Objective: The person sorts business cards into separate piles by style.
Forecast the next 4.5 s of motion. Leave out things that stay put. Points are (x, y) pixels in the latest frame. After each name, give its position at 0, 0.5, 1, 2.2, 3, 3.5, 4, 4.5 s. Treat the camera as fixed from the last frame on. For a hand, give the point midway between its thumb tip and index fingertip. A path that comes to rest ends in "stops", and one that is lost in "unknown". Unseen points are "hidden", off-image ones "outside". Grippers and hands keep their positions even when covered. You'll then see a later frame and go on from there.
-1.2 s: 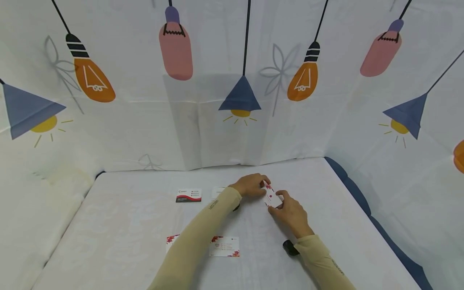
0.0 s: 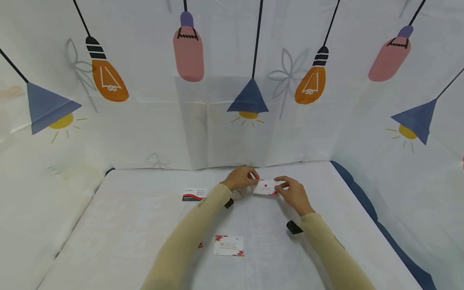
left hand: (259, 183) (255, 188) (255, 189) (252, 187) (236, 207) (228, 220) (223, 240) (219, 249)
right hand: (277, 185) (273, 189) (272, 191) (271, 190) (255, 208) (246, 224) (241, 240) (239, 249)

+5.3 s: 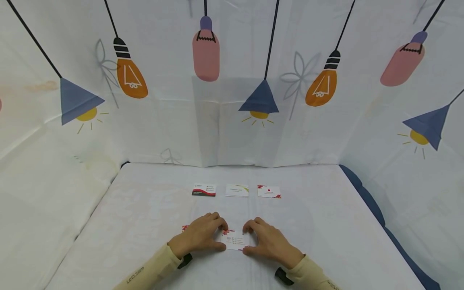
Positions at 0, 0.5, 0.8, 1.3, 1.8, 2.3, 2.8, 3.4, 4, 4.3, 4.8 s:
white business card with red corners: (236, 240) (236, 239) (235, 238) (237, 235) (241, 228) (248, 220) (255, 212) (263, 203) (268, 192) stops
left hand: (226, 243) (225, 240) (224, 237) (225, 234) (231, 227) (238, 218) (246, 209) (254, 200) (260, 189) (263, 185) (263, 186)
right hand: (244, 245) (244, 242) (245, 239) (246, 237) (251, 229) (257, 221) (265, 214) (272, 205) (276, 193) (279, 188) (279, 189)

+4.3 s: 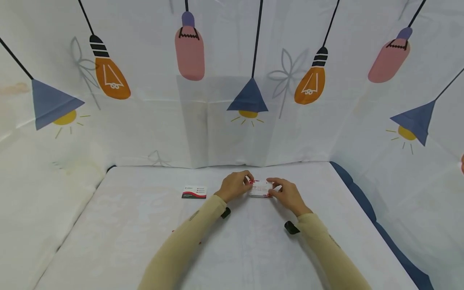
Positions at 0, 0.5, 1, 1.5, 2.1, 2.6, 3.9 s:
left hand: (253, 185) (254, 186) (253, 187) (253, 188) (252, 187) (249, 189) (208, 209)
right hand: (270, 187) (270, 188) (269, 190) (270, 191) (270, 189) (267, 190) (229, 214)

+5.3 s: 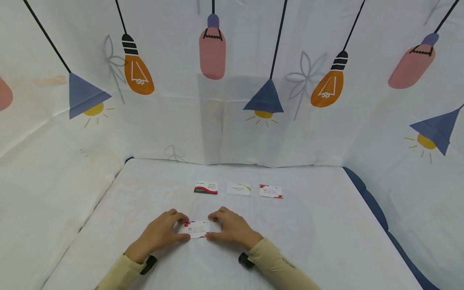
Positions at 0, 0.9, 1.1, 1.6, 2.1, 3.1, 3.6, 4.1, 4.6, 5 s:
white business card with red corners: (196, 230) (193, 230) (193, 230) (194, 231) (198, 231) (209, 226) (218, 220) (226, 218) (239, 212) (252, 207)
left hand: (187, 234) (187, 233) (187, 233) (186, 231) (188, 231) (198, 222) (208, 216) (217, 212) (228, 205) (239, 201)
right hand: (207, 231) (206, 232) (206, 232) (205, 230) (207, 230) (216, 223) (226, 218) (234, 215) (244, 209) (255, 205)

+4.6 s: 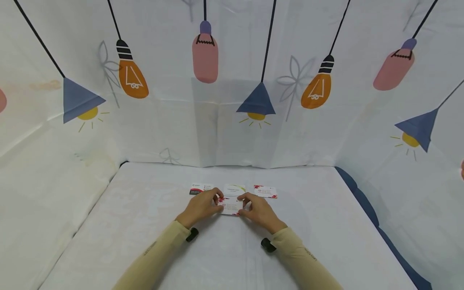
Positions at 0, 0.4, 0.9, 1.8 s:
white business card with red corners: (231, 206) (241, 201) (252, 195) (266, 189)
left hand: (223, 206) (233, 201) (245, 194) (260, 187)
right hand: (239, 209) (250, 204) (261, 197) (275, 190)

